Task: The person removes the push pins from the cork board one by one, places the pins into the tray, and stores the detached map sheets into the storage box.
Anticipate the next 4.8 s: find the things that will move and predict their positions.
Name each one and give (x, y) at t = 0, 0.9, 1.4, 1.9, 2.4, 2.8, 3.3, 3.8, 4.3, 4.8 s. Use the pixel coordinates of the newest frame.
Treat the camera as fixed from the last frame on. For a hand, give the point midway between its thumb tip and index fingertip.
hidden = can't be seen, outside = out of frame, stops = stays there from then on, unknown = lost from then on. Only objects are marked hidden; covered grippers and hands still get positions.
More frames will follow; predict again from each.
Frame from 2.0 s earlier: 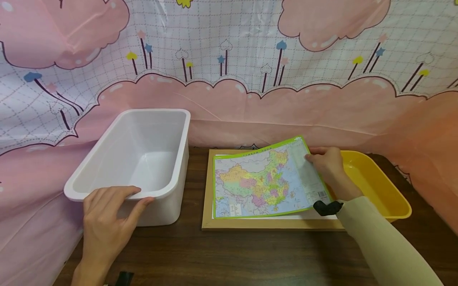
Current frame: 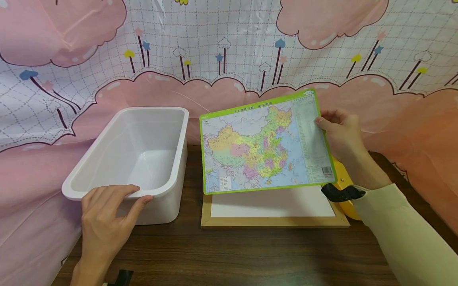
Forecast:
green-bordered map sheet of China: (263, 146) (254, 127) (257, 115) (240, 112) (213, 119) (195, 127) (183, 130) (186, 137) (181, 143) (177, 148)
right hand: (316, 116) (315, 102) (324, 89) (307, 85) (268, 86) (246, 95) (232, 98) (223, 97) (221, 108) (212, 113)

